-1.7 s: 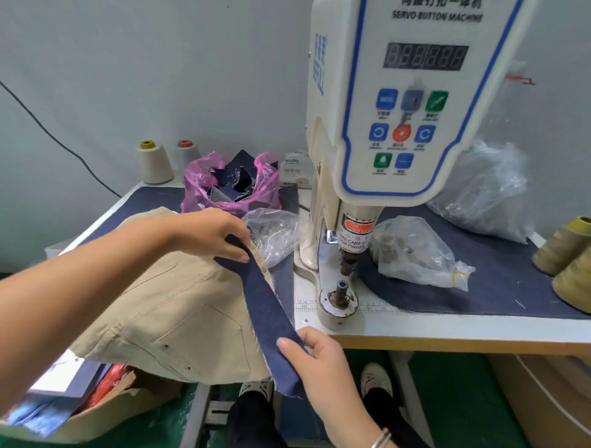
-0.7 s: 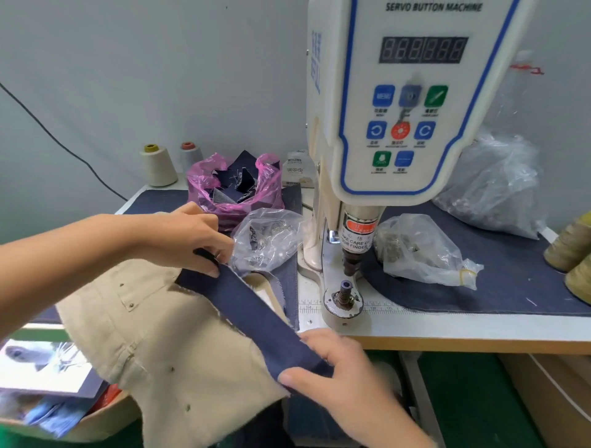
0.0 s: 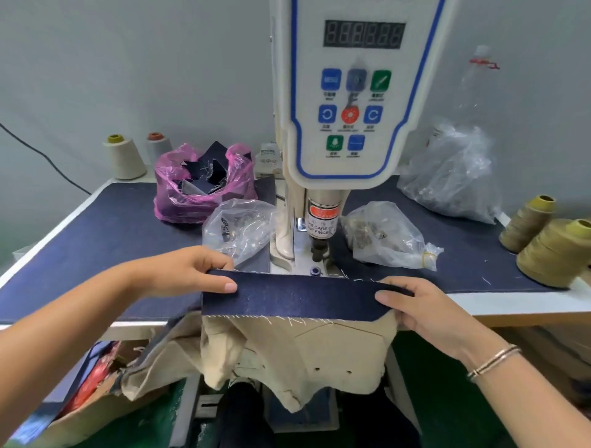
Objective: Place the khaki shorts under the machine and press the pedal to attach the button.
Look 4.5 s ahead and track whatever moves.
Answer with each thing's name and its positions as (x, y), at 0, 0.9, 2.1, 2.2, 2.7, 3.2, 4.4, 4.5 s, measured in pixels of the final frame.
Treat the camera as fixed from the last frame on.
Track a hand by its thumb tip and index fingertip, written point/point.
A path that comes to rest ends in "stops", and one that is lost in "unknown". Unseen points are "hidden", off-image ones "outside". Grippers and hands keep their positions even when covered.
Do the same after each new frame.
khaki shorts with navy denim strip: (277, 337) (259, 329) (258, 333) (259, 332) (256, 334) (255, 335) (284, 342) (282, 344)
left hand: (238, 287)/(224, 293) (201, 286)/(207, 279) (189, 275)/(184, 277) (189, 275)/(185, 274) (188, 280)/(184, 276) (188, 277)/(184, 276) (247, 275)/(243, 276) (246, 276)/(242, 277)
right hand: (374, 294)/(360, 288) (337, 265)/(337, 258) (334, 269)/(339, 257) (333, 268)/(338, 257) (334, 268)/(340, 260) (333, 268)/(341, 259) (394, 242)/(392, 243) (401, 233)/(399, 236)

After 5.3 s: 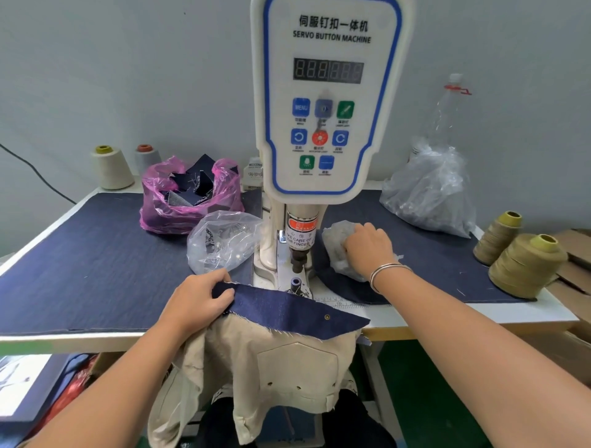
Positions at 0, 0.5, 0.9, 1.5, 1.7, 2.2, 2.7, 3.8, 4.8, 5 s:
khaki shorts with navy denim strip: (263, 356) (261, 357) (261, 355) (258, 355) (255, 355) (253, 355) (249, 357) (232, 374) (233, 375) (247, 377)
left hand: (229, 293)/(226, 296) (229, 293)/(228, 295) (229, 292)/(227, 294) (229, 292)/(225, 295) (229, 292)/(226, 295) (229, 292)/(226, 294) (230, 293)/(227, 295) (232, 293)/(213, 302) (233, 292)/(221, 299) (233, 293)/(229, 301)
right hand: (352, 246)/(350, 242) (353, 242)/(351, 240) (366, 232)/(362, 236) (304, 279)/(313, 290) (296, 277)/(297, 283) (295, 272)/(291, 278) (300, 269)/(292, 268) (211, 247)/(208, 242) (221, 236)/(221, 237) (218, 250)/(214, 254)

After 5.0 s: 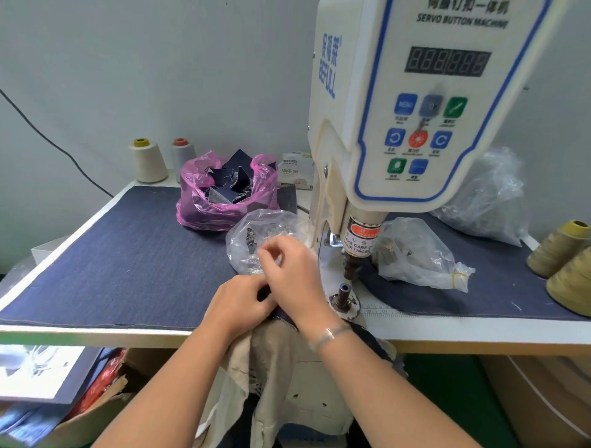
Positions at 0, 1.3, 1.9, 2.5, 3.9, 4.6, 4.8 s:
khaki shorts with navy denim strip: (291, 383) (294, 370) stops
small silver button tack: hidden (348, 282) (373, 285) hidden (343, 283) (343, 282) (347, 289)
right hand: (264, 251)/(260, 255) (345, 284)/(351, 291) (370, 286)/(378, 291) (379, 303)/(371, 301) (341, 279)/(351, 286) (347, 285)/(344, 280) (361, 297)/(354, 288)

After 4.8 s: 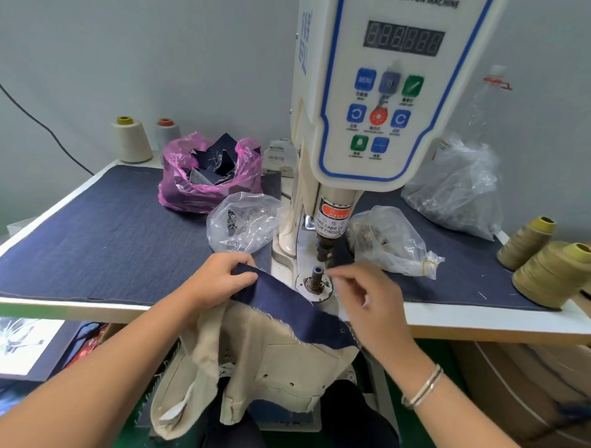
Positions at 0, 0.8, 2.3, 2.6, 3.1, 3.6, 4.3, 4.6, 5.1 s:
khaki shorts with navy denim strip: (263, 349) (327, 333) (325, 335) (324, 335) (324, 337) (320, 339) (241, 345) (245, 349) (245, 348)
left hand: (255, 276)/(253, 281) (297, 265)/(285, 275) (302, 268)/(304, 266) (300, 267)/(306, 269) (301, 267)/(298, 270) (297, 274)/(303, 275) (236, 256)/(224, 262) stops
right hand: (330, 278)/(325, 270) (360, 266)/(359, 277) (365, 265)/(366, 278) (365, 264)/(364, 276) (365, 265)/(364, 276) (358, 278)/(364, 293) (384, 238)/(379, 236) (379, 236)/(376, 236) (377, 238)/(375, 237)

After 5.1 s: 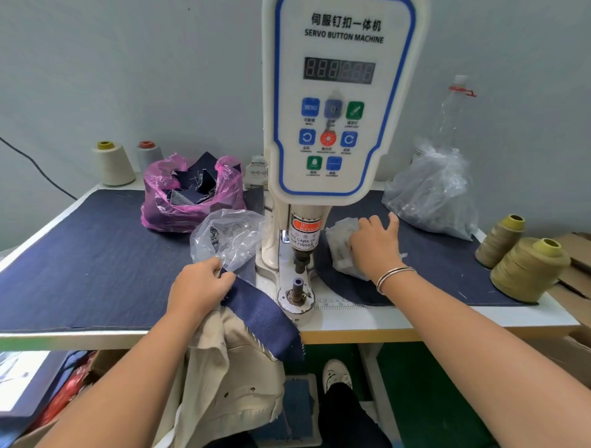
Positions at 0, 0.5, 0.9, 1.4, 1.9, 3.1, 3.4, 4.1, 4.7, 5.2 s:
right hand: (358, 245)/(357, 244) (306, 280)/(306, 291) (299, 276)/(297, 283) (303, 274)/(294, 279) (303, 276)/(297, 278) (219, 233)/(213, 231) (218, 232)/(212, 230) (219, 234)/(212, 228) (213, 228)/(209, 224) (221, 234)/(216, 230)

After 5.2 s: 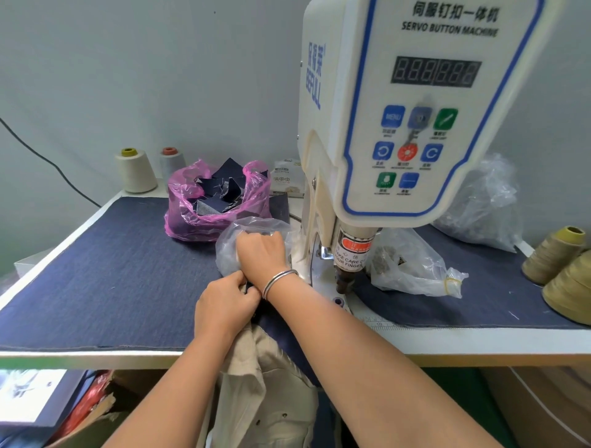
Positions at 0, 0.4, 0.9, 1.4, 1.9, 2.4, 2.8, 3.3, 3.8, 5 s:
khaki shorts with navy denim strip: (268, 383) (270, 385) (264, 389) (264, 390) (251, 395) (310, 405) (319, 392) (358, 416) (322, 382) (348, 361)
small brass button cap: hidden hidden hidden hidden hidden (298, 301) (323, 312) (325, 295) (334, 280) hidden
small silver button tack: hidden (307, 309) (338, 299) (336, 297) (338, 301) (338, 301) hidden hidden hidden hidden
left hand: (250, 283)/(244, 295) (249, 286)/(234, 298) (248, 287)/(234, 297) (248, 286)/(234, 296) (261, 294)/(252, 300) (290, 290)/(287, 293) (315, 303)/(310, 305) (293, 296)/(263, 339) (262, 320)/(277, 324) (216, 202)/(216, 195)
right hand: (248, 245)/(242, 241) (304, 307)/(305, 316) (337, 294)/(342, 297) (336, 294)/(338, 289) (349, 303)/(341, 298) (349, 350)/(341, 351) (365, 295)/(342, 309) (331, 292)/(323, 307) (341, 282)/(325, 279) (355, 287)/(331, 293)

